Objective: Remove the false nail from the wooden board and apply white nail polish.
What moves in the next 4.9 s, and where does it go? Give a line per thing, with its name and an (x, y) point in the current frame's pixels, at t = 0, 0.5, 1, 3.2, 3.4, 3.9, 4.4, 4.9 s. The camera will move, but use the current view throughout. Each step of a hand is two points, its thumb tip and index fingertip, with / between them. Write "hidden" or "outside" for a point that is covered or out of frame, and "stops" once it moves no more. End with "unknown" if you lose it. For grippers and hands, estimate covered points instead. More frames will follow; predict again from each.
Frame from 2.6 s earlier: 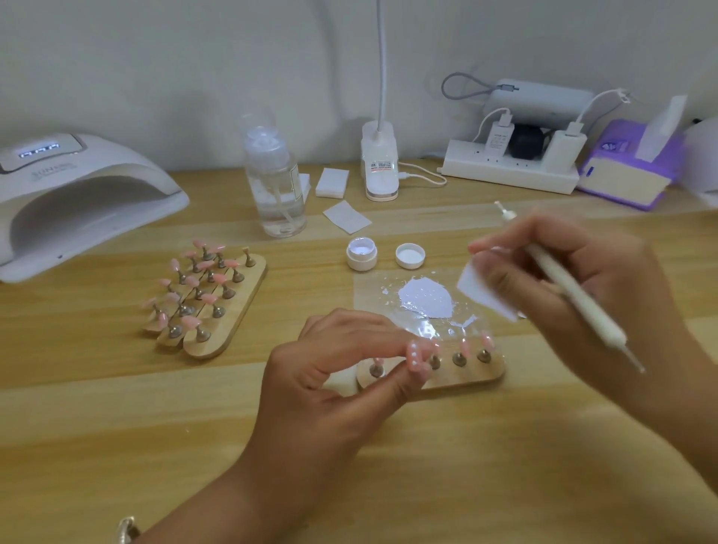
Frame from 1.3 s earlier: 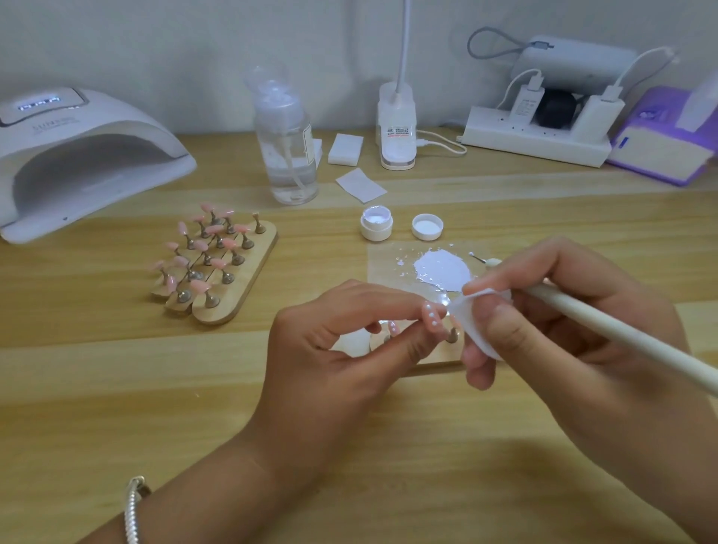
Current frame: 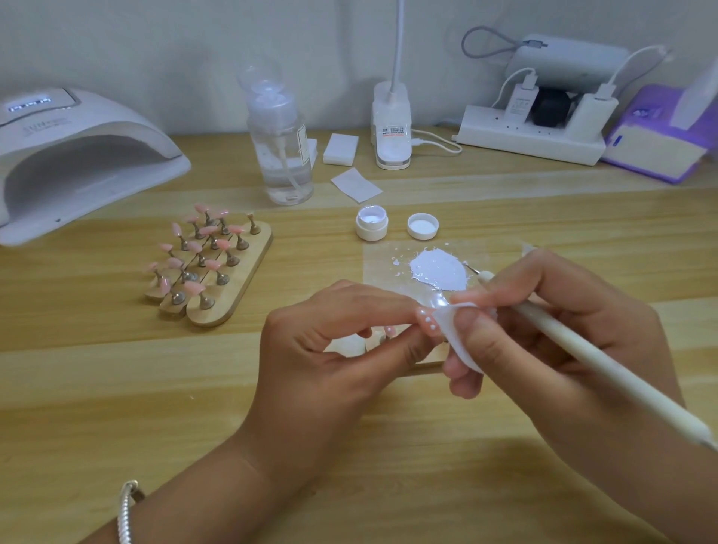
white dotting tool: hidden hidden (602, 337) (574, 266) (519, 222) (470, 220) (477, 220) (603, 218)
pink false nail on metal stand: hidden hidden (436, 333) (410, 287) (374, 264) (371, 273) (392, 282) (411, 294)

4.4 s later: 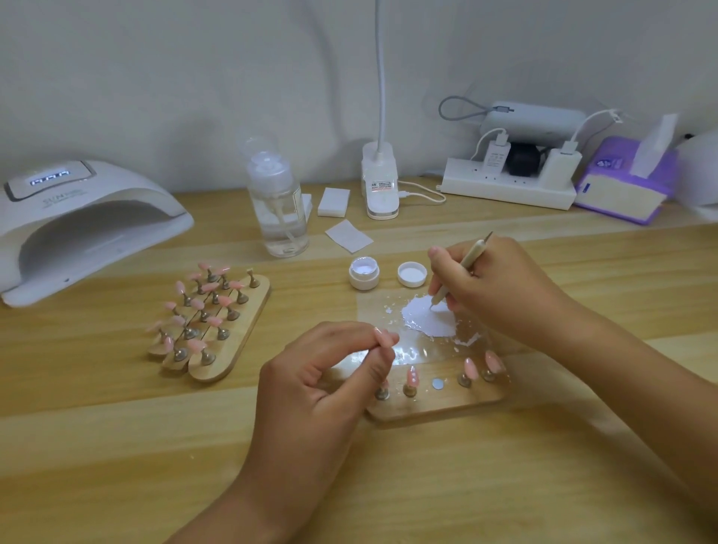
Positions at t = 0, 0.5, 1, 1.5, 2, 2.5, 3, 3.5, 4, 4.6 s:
white dotting tool: (460, 271) (556, 289) (529, 317) (528, 322) (529, 321) (557, 274) (489, 281) (481, 287) (483, 284) (535, 301)
pink false nail on metal stand: (383, 338) (399, 351) (408, 357) (407, 358) (406, 357) (405, 357) (397, 354) (397, 352) (398, 354) (408, 363)
left hand: (393, 349)/(399, 345) (409, 356)/(417, 360) (411, 362)/(422, 371) (412, 366)/(424, 371) (410, 365)/(421, 370) (416, 366)/(419, 358) (406, 356)/(408, 350) (406, 357)/(408, 346) (407, 359)/(410, 347) (416, 366)/(420, 365)
right hand: (432, 246)/(434, 295) (450, 252)/(451, 308) (415, 287)/(453, 347) (408, 295)/(442, 349) (404, 297)/(440, 354) (460, 233)/(510, 295) (440, 255)/(449, 303) (435, 265)/(439, 302) (445, 259)/(440, 291) (413, 275)/(432, 331)

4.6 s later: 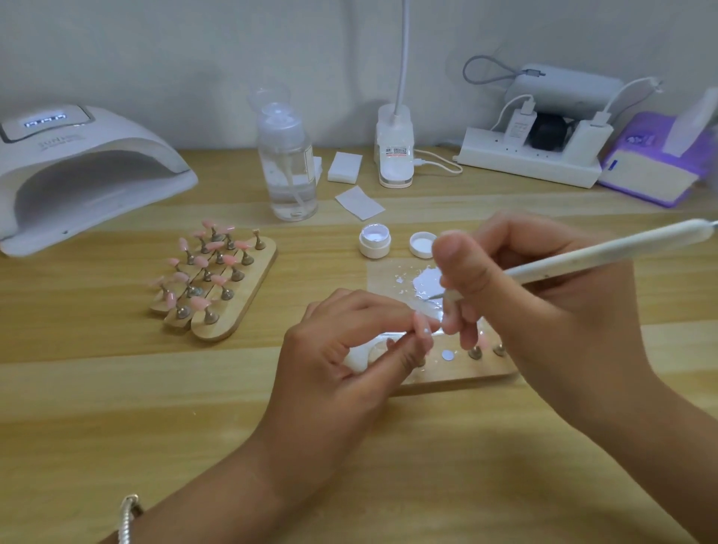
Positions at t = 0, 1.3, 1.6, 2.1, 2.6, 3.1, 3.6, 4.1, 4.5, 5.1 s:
white dotting tool: (578, 260) (561, 279) (562, 273) (577, 213) (503, 254) (504, 254) (504, 255) (512, 248) (583, 251) (565, 270)
left hand: (431, 331)/(435, 331) (431, 332)/(444, 333) (430, 334)/(438, 335) (429, 332)/(426, 345) (424, 329)/(427, 338) (427, 331)/(427, 338) (430, 331)/(431, 335) (432, 333)/(432, 335) (439, 336)/(444, 330) (434, 342)/(443, 342)
right hand: (442, 228)/(455, 293) (442, 253)/(452, 317) (452, 246)/(457, 313) (497, 170)/(467, 240) (467, 217)/(458, 273) (464, 228)/(462, 271) (461, 234)/(460, 271) (470, 223)/(462, 258) (466, 219)/(482, 291) (453, 247)/(463, 315)

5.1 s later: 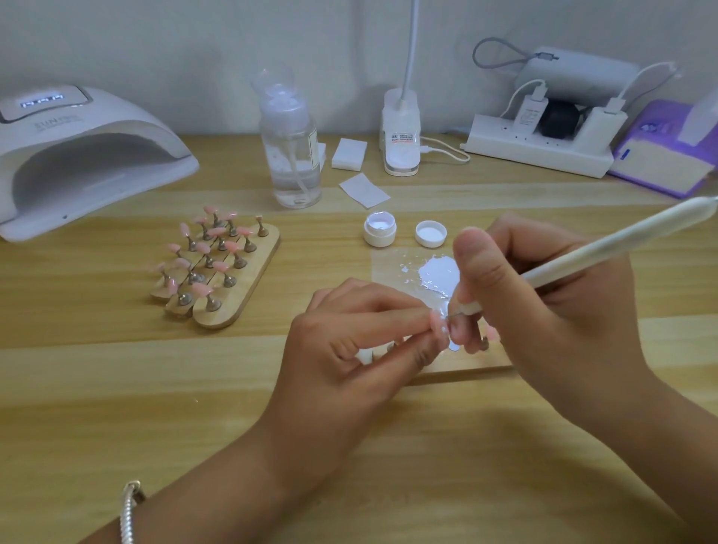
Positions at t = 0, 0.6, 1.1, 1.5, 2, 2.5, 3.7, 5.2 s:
white dotting tool: (583, 257) (583, 257) (591, 247) (603, 197) (511, 250) (511, 249) (588, 261) (582, 262)
right hand: (466, 233)/(473, 303) (456, 235)/(468, 305) (470, 217)/(482, 294) (562, 114)/(497, 208) (469, 218)/(462, 259) (470, 221)/(462, 257) (464, 228)/(488, 292) (458, 229)/(482, 295)

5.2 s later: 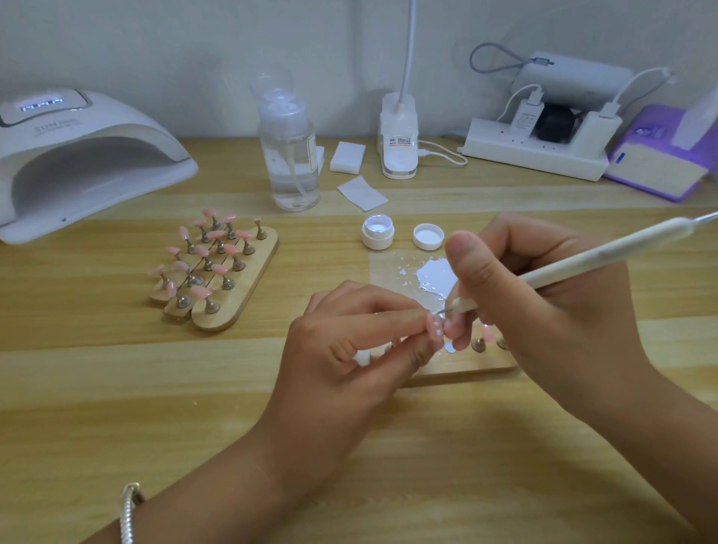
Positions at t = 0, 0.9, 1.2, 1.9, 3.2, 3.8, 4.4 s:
white dotting tool: (574, 265) (593, 244) (596, 228) (499, 307) (519, 320) (543, 320) (558, 306)
pink false nail on metal stand: (434, 329) (431, 323) (424, 317) (425, 311) (458, 337) stops
pink false nail on metal stand: (484, 339) (484, 339) (484, 339) (484, 339) hidden (489, 337) (481, 319)
left hand: (441, 331)/(452, 326) (441, 328)/(451, 322) (434, 314)/(435, 304) (431, 330)/(432, 316) (455, 379)/(431, 336) (454, 380)/(432, 335) (468, 374)/(444, 308)
right hand: (453, 233)/(477, 297) (487, 189)/(505, 255) (499, 180)/(475, 238) (422, 330)/(409, 260) (456, 342)/(444, 297) (484, 350)/(466, 309) (472, 331)/(466, 273)

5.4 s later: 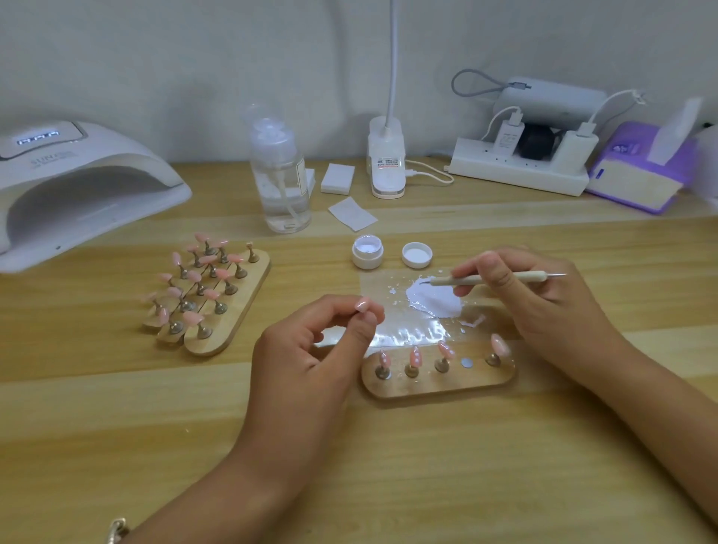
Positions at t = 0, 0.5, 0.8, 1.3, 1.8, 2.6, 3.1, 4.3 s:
white dotting tool: (491, 279) (484, 289) (486, 287) (493, 282) (492, 287) (492, 284) (496, 282) (562, 334)
pink false nail on metal stand: (362, 306) (366, 308) (366, 308) (361, 313) (366, 317) (367, 317) (366, 317) (420, 353)
left hand: (376, 313)/(390, 318) (379, 312)/(393, 319) (379, 311)/(393, 315) (374, 321)/(387, 327) (375, 324)/(386, 324) (376, 325)/(385, 317) (376, 322)/(382, 319) (438, 352)/(436, 349)
right hand: (480, 255)/(453, 278) (471, 267)/(445, 287) (472, 265)/(447, 284) (482, 259)/(454, 280) (479, 260)/(453, 286) (482, 257)/(452, 280) (484, 255)/(458, 280) (451, 286)/(456, 341)

